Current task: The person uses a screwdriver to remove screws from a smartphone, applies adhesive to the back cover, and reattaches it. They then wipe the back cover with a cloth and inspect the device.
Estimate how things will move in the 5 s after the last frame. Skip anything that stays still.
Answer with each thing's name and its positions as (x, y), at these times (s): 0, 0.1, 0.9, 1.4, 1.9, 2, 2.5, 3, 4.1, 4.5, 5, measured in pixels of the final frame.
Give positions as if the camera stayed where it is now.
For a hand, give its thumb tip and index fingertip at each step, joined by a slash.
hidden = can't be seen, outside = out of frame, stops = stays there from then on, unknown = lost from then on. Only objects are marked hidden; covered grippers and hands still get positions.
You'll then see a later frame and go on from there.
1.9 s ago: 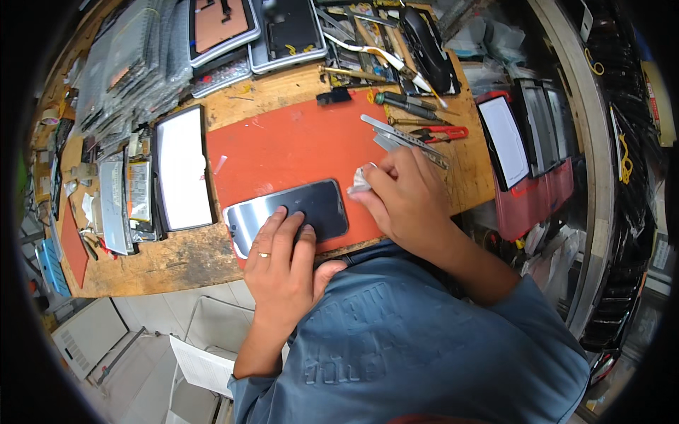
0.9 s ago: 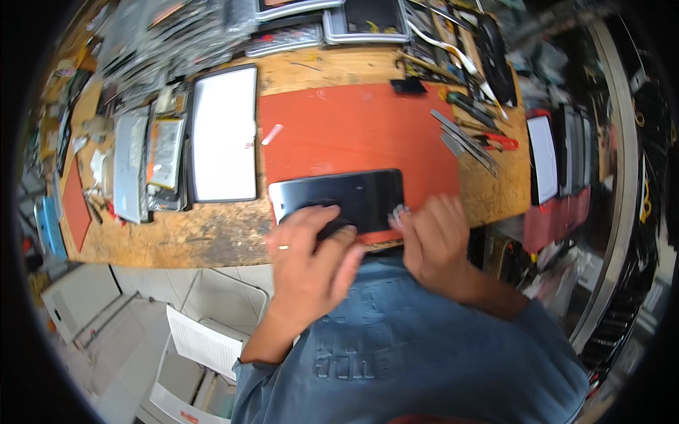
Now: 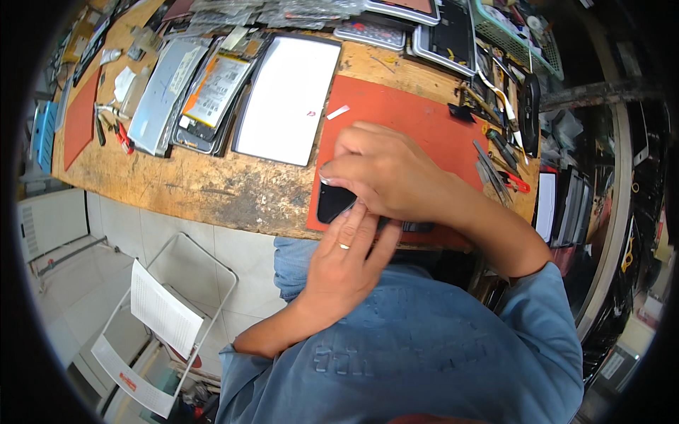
small white cloth wipe: (324, 178) (320, 171) (380, 178) (412, 183) (418, 184) (359, 178) (374, 176) (424, 187) (418, 224) (418, 228) (416, 231)
clear protective film: hidden hidden hidden (384, 209) (385, 217) (357, 218) (361, 213) (386, 208) (366, 182) (362, 182) (373, 178)
left hand: (382, 249)/(385, 226) (389, 258)/(393, 225) (377, 258)/(400, 224) (381, 246)/(393, 225) (380, 247)/(385, 238) (380, 250)/(386, 234) (377, 254)/(382, 229) (378, 259)/(377, 224) (376, 211)/(378, 188) (364, 205)/(375, 195) (362, 209)/(391, 192)
right hand: (343, 178)/(339, 170) (334, 183)/(332, 174) (334, 188)/(329, 184) (413, 183)/(416, 180) (418, 188)/(415, 181) (364, 177)/(361, 167) (386, 181)/(384, 173) (426, 191)/(433, 190) (421, 235)/(427, 232) (421, 239)/(426, 238) (414, 245)/(421, 245)

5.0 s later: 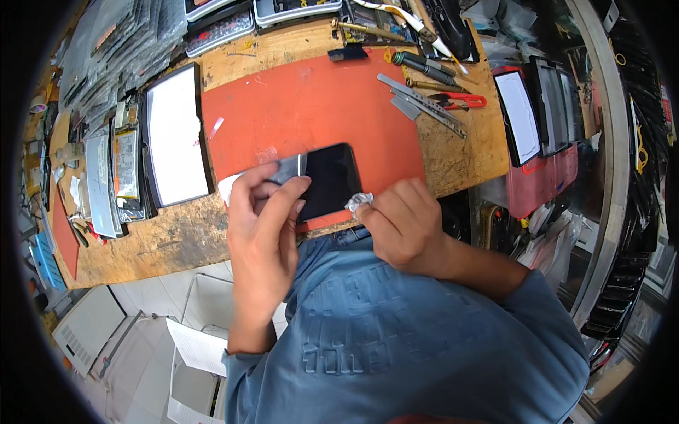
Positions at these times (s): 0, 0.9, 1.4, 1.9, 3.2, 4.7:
black smartphone: (297, 187) (305, 180) (305, 180) (305, 180) (292, 174) (336, 9)
small white cloth wipe: (359, 201) (304, 214) (274, 220) (468, 102) hidden hidden
clear protective film: (280, 171) (256, 189) (256, 183) (256, 184) hidden hidden
left hand: (287, 205)/(301, 177) (252, 170)/(276, 171) (257, 163)/(282, 168) (262, 158)/(292, 160) (238, 182)/(222, 158) (308, 63)/outside
right hand: (364, 217)/(369, 216) (271, 244)/(273, 235) (290, 236)/(295, 230) (489, 114)/(497, 116) (321, 184)/(314, 167) outside

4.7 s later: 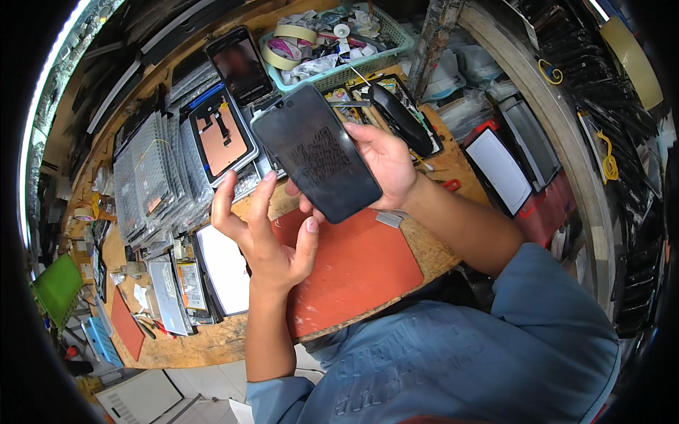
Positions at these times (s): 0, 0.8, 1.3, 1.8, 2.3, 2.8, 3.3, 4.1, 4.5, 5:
black smartphone: (316, 154) (309, 167) (311, 164) (310, 162) (311, 180) (311, 181) (311, 164) (307, 168) (306, 191) (311, 170)
left hand: (307, 214)/(268, 174) (339, 219)/(250, 177) (311, 224)/(267, 188) (352, 246)/(358, 226) (269, 215)/(238, 169) (275, 217)/(265, 179) (317, 251)/(319, 221) (333, 248)/(339, 216) (303, 224)/(290, 181) (313, 243)/(305, 209)
right hand: (349, 120)/(289, 147) (344, 133)/(283, 162) (344, 126)/(284, 152) (349, 122)/(293, 143) (342, 143)/(285, 183) (342, 142)/(285, 181) (343, 126)/(284, 156) (341, 132)/(289, 162) (334, 143)/(283, 189) (349, 122)/(289, 168)

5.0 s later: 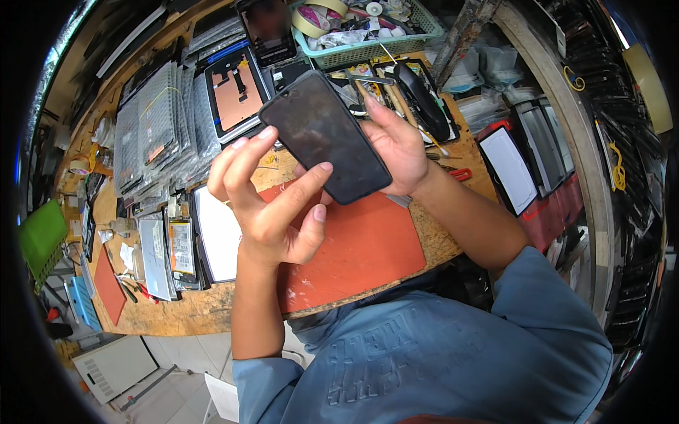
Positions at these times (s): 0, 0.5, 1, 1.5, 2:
left hand: (322, 210)/(317, 174) (338, 221)/(343, 190) (353, 227)/(366, 202) (304, 199)/(300, 157) (318, 203)/(318, 165)

